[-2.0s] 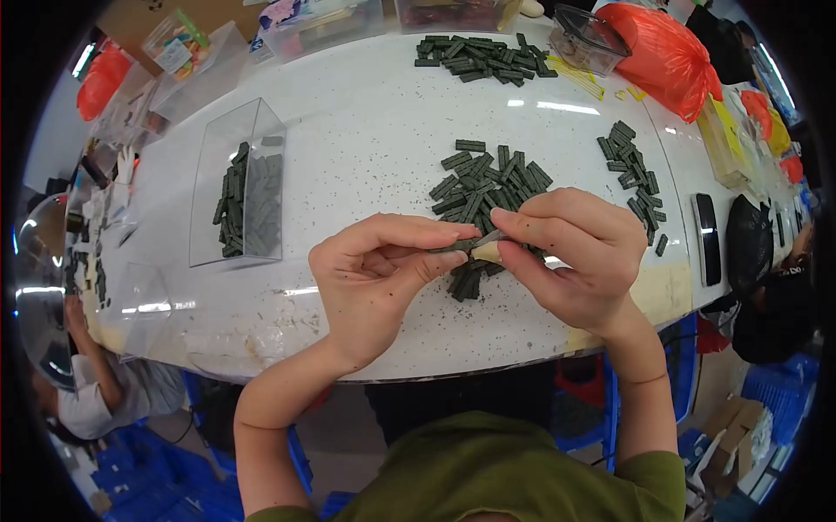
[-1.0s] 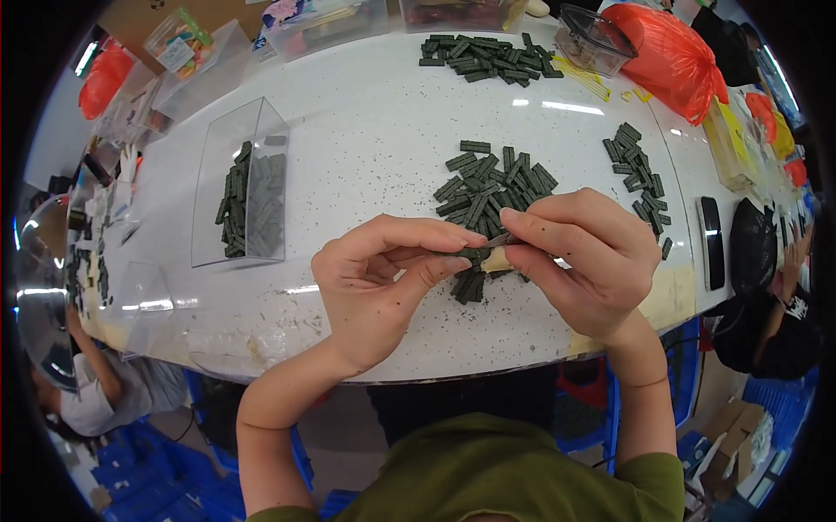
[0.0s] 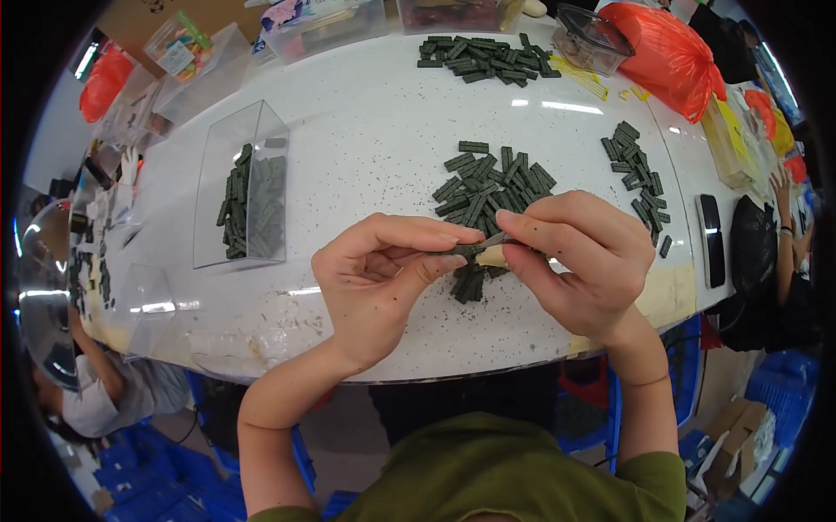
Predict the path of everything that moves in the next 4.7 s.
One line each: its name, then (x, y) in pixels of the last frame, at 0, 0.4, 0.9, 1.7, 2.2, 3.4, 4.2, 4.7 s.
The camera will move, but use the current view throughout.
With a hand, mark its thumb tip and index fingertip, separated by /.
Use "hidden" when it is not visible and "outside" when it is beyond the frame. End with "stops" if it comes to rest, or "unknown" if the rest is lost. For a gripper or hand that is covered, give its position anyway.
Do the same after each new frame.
small metal craft knife: (503, 239) (514, 235) (518, 226) (521, 208) (535, 165) (606, 369) (597, 329) (548, 155)
dark green rectangular plastic piece: (461, 249) (458, 249) (404, 203) (422, 176) (405, 185) (405, 185) (405, 185) (403, 169)
left hand: (454, 268)/(441, 251) (452, 266)/(436, 243) (415, 222)/(433, 191) (446, 221)/(453, 202) (401, 193)/(412, 168) (526, 354)/(528, 347) (482, 441)/(471, 439) (396, 181)/(413, 151)
right hand: (511, 241)/(508, 222) (518, 248)/(511, 222) (517, 237)/(511, 215) (518, 219)/(519, 202) (533, 175)/(532, 160) (584, 365)/(617, 352) (586, 324)/(597, 317) (532, 171)/(524, 151)

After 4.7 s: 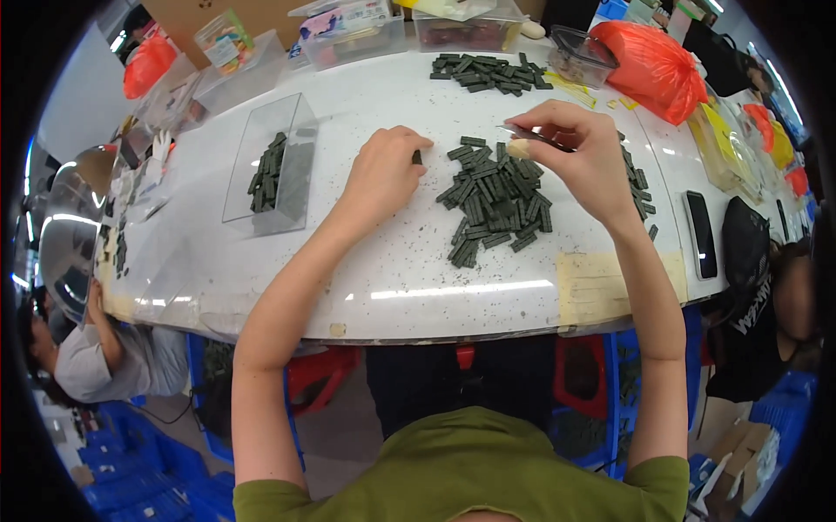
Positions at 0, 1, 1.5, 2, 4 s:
small metal craft knife: (533, 136) (509, 189) (506, 200) stops
dark green rectangular plastic piece: (417, 157) (465, 188) (470, 198) (474, 205) (477, 203)
left hand: (410, 166)/(426, 142) (466, 202)/(468, 174) (469, 211)/(474, 174) (471, 213)/(474, 177) (473, 218)/(479, 182)
right hand: (519, 149)/(513, 133) (499, 209)/(486, 181) (503, 213)/(492, 189) stops

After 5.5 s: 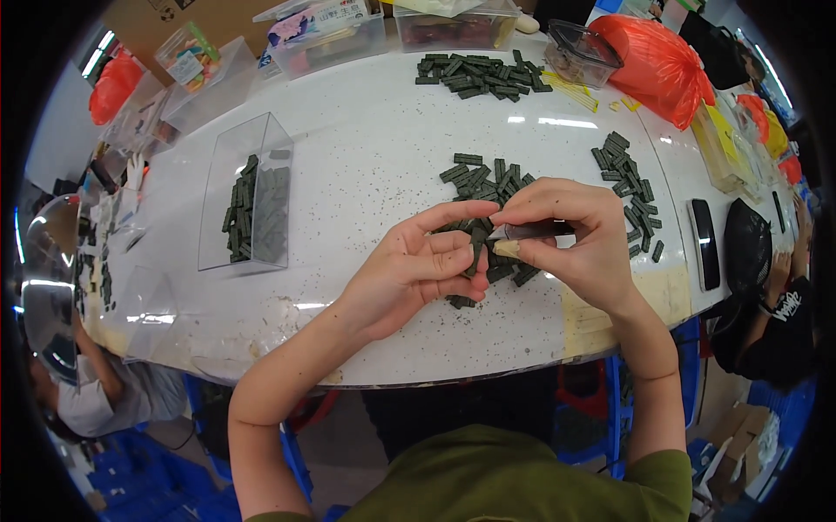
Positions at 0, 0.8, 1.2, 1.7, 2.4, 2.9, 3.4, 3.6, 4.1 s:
small metal craft knife: (525, 231) (502, 252) (499, 245) (509, 246) (502, 256) (504, 250) stops
left hand: (469, 249)/(492, 227) (465, 263)/(477, 224) (465, 261)/(472, 222) (468, 275)/(454, 232) (467, 281)/(443, 259) (466, 277)/(441, 257) (467, 274)/(469, 252) (466, 277)/(466, 255) (464, 281)/(464, 264)
right hand: (512, 261)/(497, 228) (498, 270)/(490, 238) (497, 263)/(491, 232) (507, 260)/(502, 228) stops

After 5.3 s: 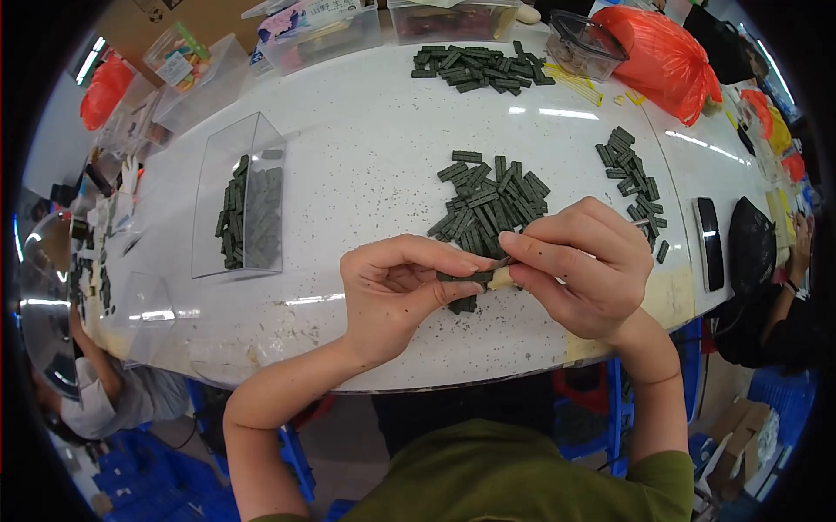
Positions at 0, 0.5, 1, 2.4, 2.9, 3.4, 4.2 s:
small metal craft knife: (506, 261) (507, 260) hidden (516, 261) (519, 254) stops

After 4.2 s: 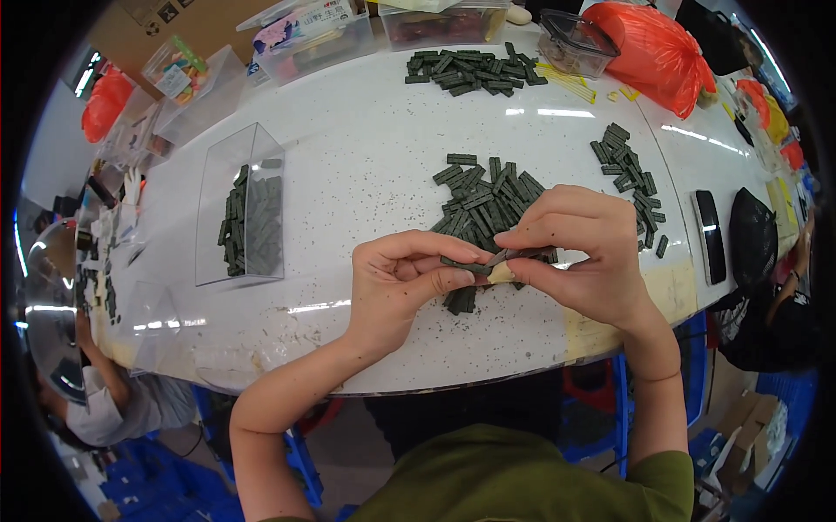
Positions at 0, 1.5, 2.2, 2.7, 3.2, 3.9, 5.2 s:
small metal craft knife: (516, 254) (521, 253) (508, 267) (512, 259) (506, 259) (499, 262) (512, 249)
left hand: (468, 286)/(474, 261) (463, 295)/(450, 269) (462, 294)/(451, 278) (462, 281)/(457, 248) (464, 278)/(466, 232) (467, 278)/(466, 242) (462, 281)/(450, 254)

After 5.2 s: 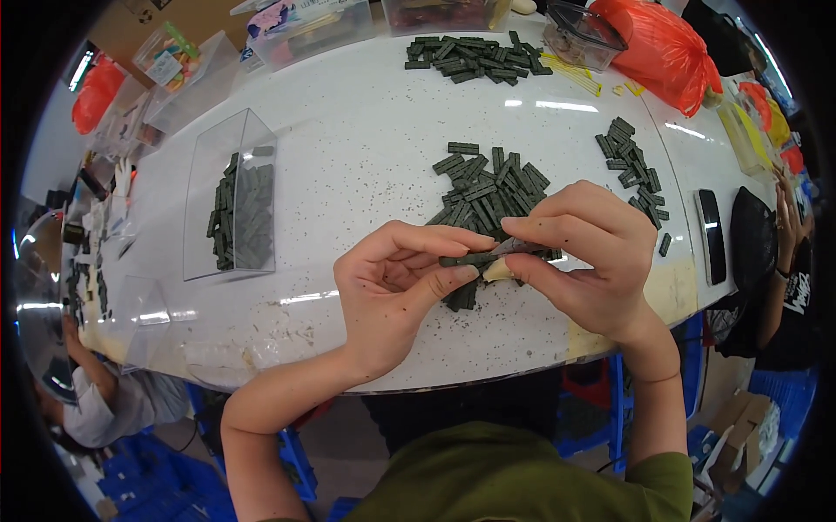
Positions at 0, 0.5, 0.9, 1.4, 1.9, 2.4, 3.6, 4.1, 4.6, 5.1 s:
small metal craft knife: (517, 245) (517, 252) (516, 260) (494, 248) (501, 252) (514, 253) (515, 252) (502, 267) (515, 252) (513, 257)
left hand: (464, 278)/(452, 251) (469, 286)/(451, 269) (467, 288)/(453, 268) (452, 272)/(433, 246) (460, 270)/(446, 244) (461, 269)/(446, 247) (460, 278)/(449, 259) stops
right hand: (514, 259)/(507, 233) (517, 260)/(517, 238) (515, 268)/(511, 249) (508, 257)/(501, 234) (516, 256)/(501, 236) (515, 263)/(502, 238) (513, 260)/(507, 233) (510, 262)/(513, 247) (513, 261)/(511, 233) (515, 263)/(507, 240)

